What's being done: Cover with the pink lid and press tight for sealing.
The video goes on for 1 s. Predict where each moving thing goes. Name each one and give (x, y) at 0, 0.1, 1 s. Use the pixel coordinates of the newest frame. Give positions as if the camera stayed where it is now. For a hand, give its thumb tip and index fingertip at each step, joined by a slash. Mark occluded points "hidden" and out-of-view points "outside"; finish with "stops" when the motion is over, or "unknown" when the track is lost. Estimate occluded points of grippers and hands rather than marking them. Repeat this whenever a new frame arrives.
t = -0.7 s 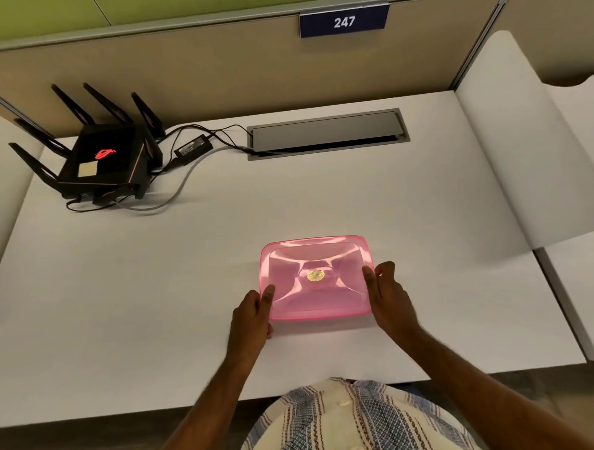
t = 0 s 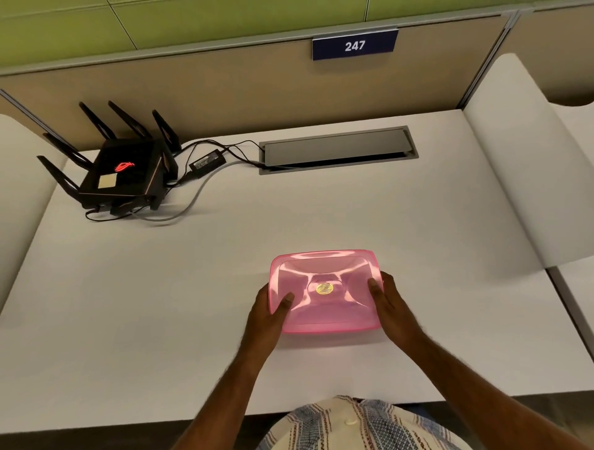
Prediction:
pink plastic container with lid: (325, 290) (326, 287) (324, 257)
left hand: (291, 293)/(280, 280) (295, 291)/(282, 277) (295, 260)/(282, 251)
right hand: (373, 280)/(369, 274) (371, 277)/(370, 269) (374, 240)/(367, 233)

